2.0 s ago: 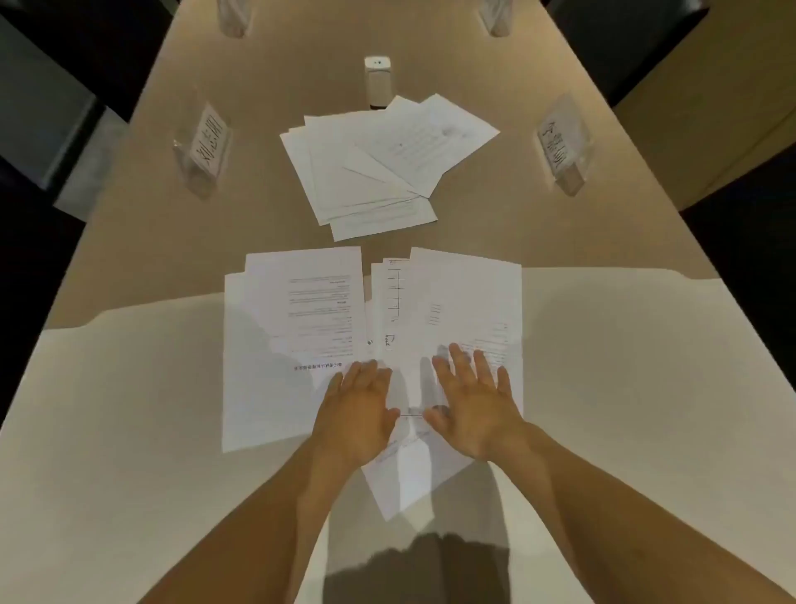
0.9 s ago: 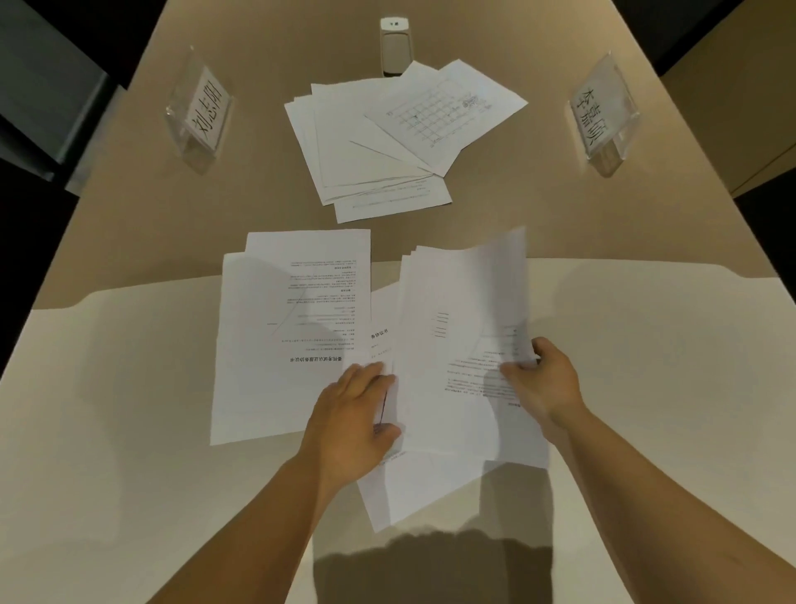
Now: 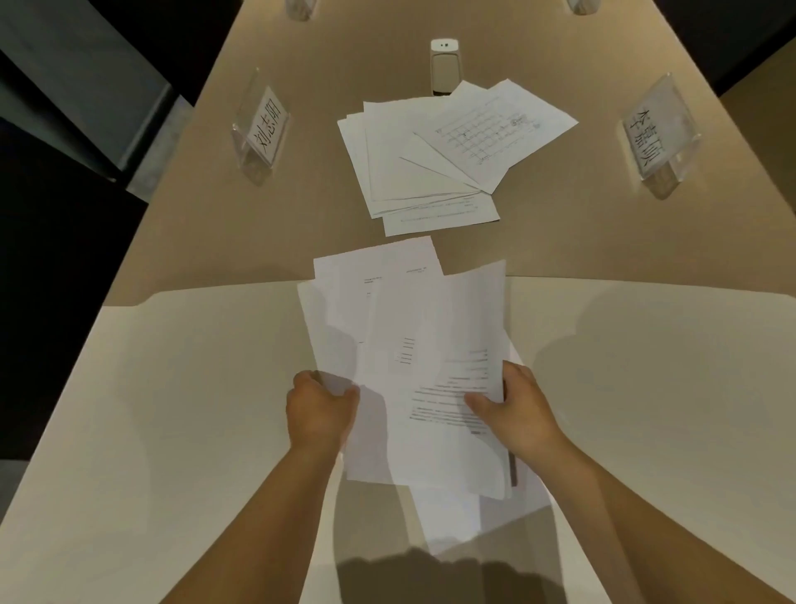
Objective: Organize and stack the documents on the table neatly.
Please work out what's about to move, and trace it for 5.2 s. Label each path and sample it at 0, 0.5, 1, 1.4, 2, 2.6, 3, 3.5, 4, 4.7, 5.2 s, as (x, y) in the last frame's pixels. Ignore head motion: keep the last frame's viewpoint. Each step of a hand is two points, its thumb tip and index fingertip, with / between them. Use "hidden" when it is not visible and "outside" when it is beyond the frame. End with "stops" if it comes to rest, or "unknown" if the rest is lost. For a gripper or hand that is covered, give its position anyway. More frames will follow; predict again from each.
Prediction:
stack of printed documents: (417, 380) (402, 382) (422, 400) (442, 389) (454, 358) (405, 382) (408, 385) (433, 355) (443, 287) (454, 272) (477, 331)
left hand: (356, 384)/(323, 380) (354, 385)/(337, 387) (340, 403)/(329, 389) (345, 403)/(333, 384) (351, 398)/(337, 374) (357, 378)/(344, 364) (358, 389)/(356, 379) (386, 352)/(394, 330) (387, 325)/(394, 298) (388, 273)/(406, 253) (410, 329)/(461, 312)
right hand: (467, 398)/(471, 375) (445, 400)/(451, 373) (489, 421)/(524, 377) (547, 387)/(561, 389) (537, 342)/(542, 328) (432, 393)/(477, 336) (451, 371)/(458, 355) (492, 367)/(495, 339) (523, 319)/(524, 294) (520, 306)/(569, 260) (520, 345)/(568, 251)

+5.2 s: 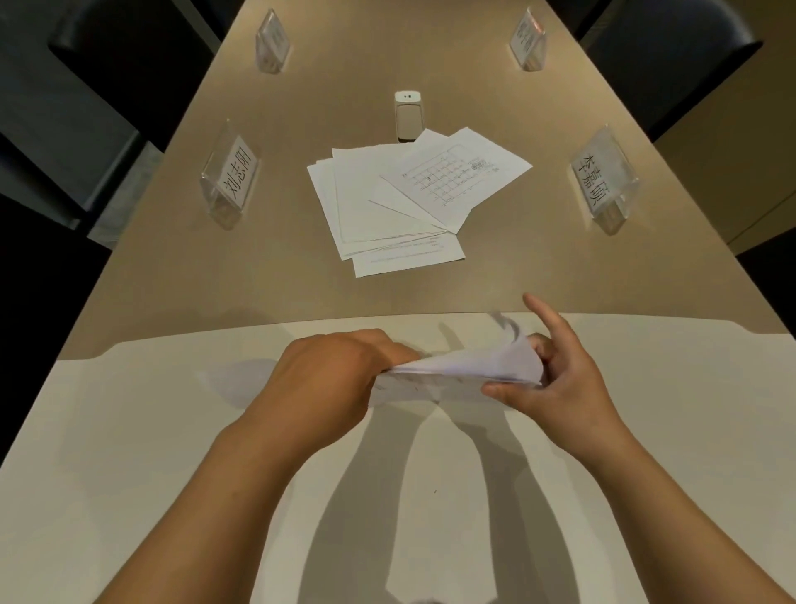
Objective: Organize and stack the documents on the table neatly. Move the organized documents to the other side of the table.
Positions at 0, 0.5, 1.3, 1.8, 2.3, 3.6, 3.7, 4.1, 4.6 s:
stack of printed documents: (442, 376) (414, 399) (421, 380) (413, 384) (407, 350) hidden hidden hidden outside
left hand: (376, 377)/(425, 359) (318, 375)/(307, 354) (339, 402)/(333, 379) (327, 382)/(330, 368) (330, 412)/(329, 370) unknown
right hand: (485, 388)/(524, 295) (511, 394)/(513, 367) (496, 405)/(507, 366) (493, 384)/(499, 362) (445, 430)/(445, 393) unknown

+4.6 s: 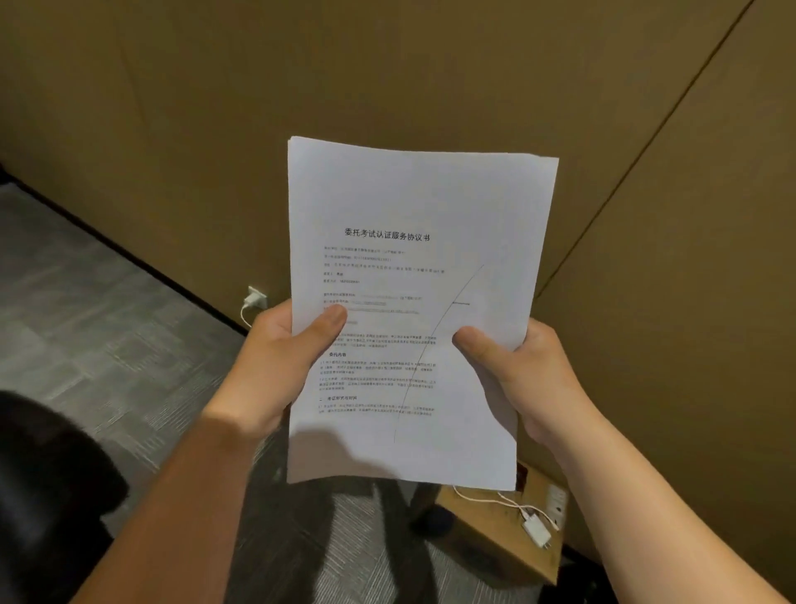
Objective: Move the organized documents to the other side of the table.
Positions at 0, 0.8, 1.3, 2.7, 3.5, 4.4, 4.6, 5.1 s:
stack of printed documents: (413, 314) (25, 99) outside hidden outside outside outside outside
left hand: (339, 312)/(359, 302) outside outside unknown
right hand: (465, 332)/(461, 311) (73, 101)/(70, 98) outside unknown

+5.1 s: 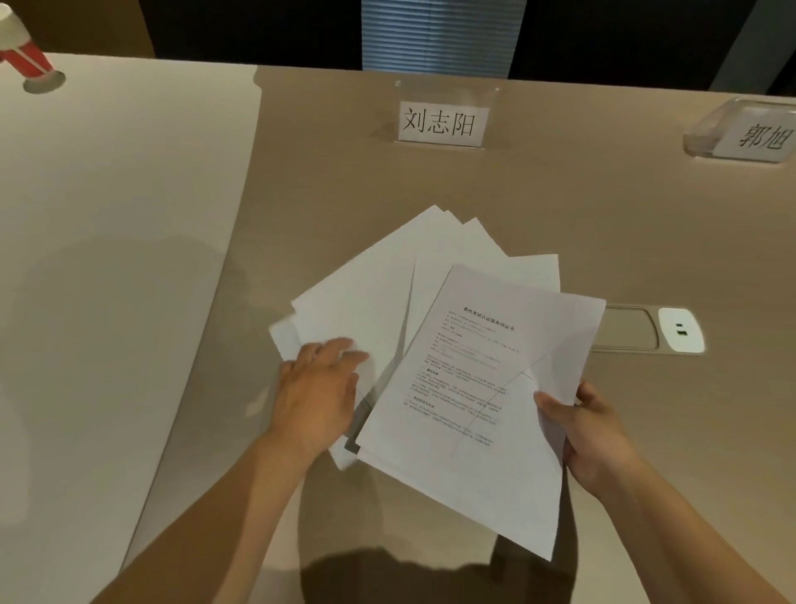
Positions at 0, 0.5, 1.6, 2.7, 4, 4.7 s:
stack of printed documents: (485, 399) (449, 391) (437, 377) (438, 307) (453, 351) (448, 362)
fanned pile of white sheets: (379, 299) (383, 290) (443, 209) hidden hidden hidden
left hand: (350, 378)/(362, 355) (355, 368)/(335, 333) (379, 353)/(380, 330) (381, 314)/(375, 294) (352, 357)/(349, 336) (342, 366)/(341, 340)
right hand: (535, 399)/(541, 377) (491, 382)/(511, 373) (495, 388)/(502, 339) (547, 312)/(675, 235) (576, 369)/(581, 349) (600, 373)/(606, 373)

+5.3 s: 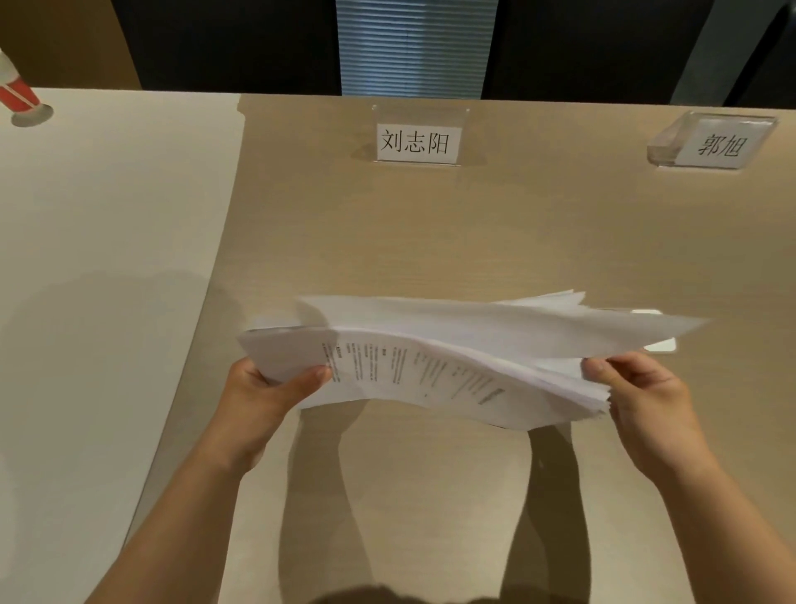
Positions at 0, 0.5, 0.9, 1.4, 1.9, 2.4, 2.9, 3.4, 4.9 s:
stack of printed documents: (429, 364) (421, 354) (420, 345) (425, 337) (430, 321) (396, 377) hidden hidden hidden
left hand: (323, 371)/(323, 347) (332, 371)/(329, 347) (323, 361)/(320, 336) (330, 358)/(334, 337) (285, 349)/(289, 309) (258, 603)/(218, 478) unknown
right hand: (588, 363)/(588, 365) (513, 427)/(546, 308) (523, 350)/(523, 335) (515, 358)/(525, 338) (571, 368)/(585, 335) (459, 485)/(488, 483) unknown

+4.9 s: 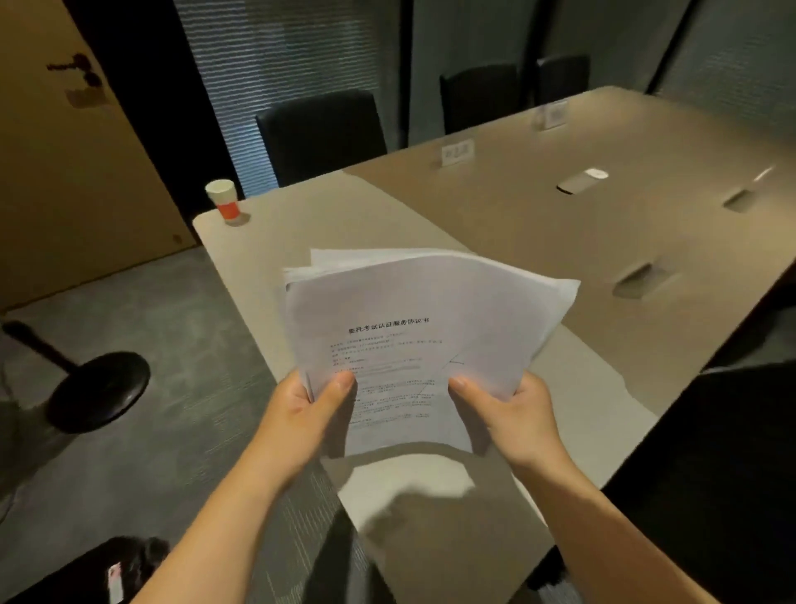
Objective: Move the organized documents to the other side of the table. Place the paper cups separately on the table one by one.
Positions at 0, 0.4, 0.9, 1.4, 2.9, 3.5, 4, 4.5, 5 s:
stack of printed documents: (417, 355) (454, 378) (452, 374) (442, 441) (449, 503) (450, 471) (450, 471) hidden hidden
left hand: (351, 373)/(359, 349) (404, 378)/(410, 357) (413, 367)/(423, 351) (419, 400)/(433, 393) (418, 446)/(434, 445) (408, 404)/(411, 407) (289, 257)/(259, 260) (197, 184)/(194, 188) (219, 201)/(224, 186)
right hand: (457, 383)/(462, 382) (487, 411)/(503, 394) (493, 419)/(506, 396) (498, 477)/(510, 475) (503, 567)/(510, 546) (486, 488)/(481, 490) (315, 293)/(315, 307) (227, 214)/(228, 217) (224, 193)/(222, 182)

